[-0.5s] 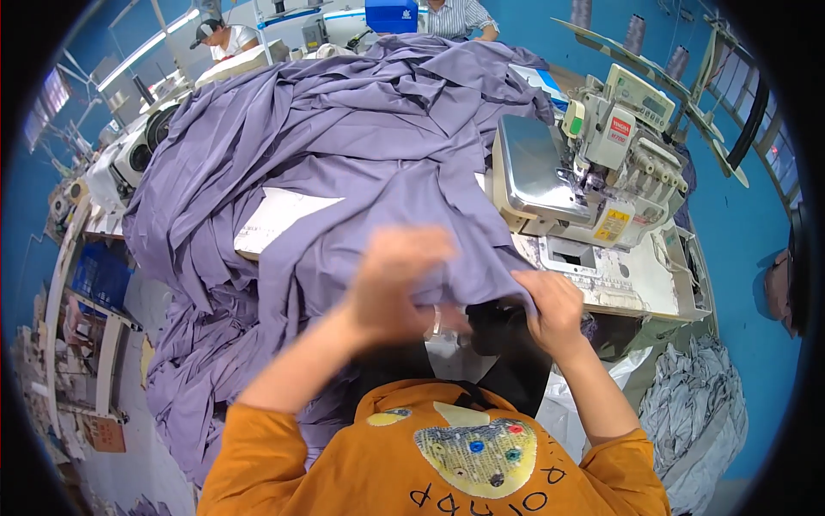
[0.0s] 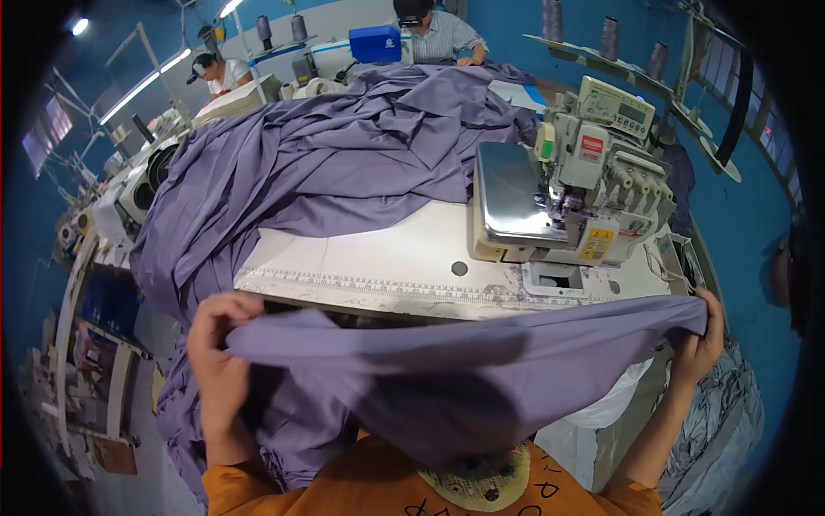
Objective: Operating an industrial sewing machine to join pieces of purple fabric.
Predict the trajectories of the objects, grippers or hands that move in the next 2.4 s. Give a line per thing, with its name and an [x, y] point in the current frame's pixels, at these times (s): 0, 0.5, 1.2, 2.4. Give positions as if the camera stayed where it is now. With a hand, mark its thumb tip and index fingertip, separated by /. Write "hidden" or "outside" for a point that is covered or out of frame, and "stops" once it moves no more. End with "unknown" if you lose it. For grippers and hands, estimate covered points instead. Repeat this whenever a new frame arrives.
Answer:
purple fabric piece: [458, 372] [435, 281] [478, 273] [490, 266]
left hand: [260, 334]/[244, 323] [315, 179]/[317, 155] [525, 229]/[533, 222] [421, 264]/[410, 261]
right hand: [696, 317]/[699, 290] [577, 255]/[581, 239] [557, 257]/[571, 245] [545, 260]/[535, 278]

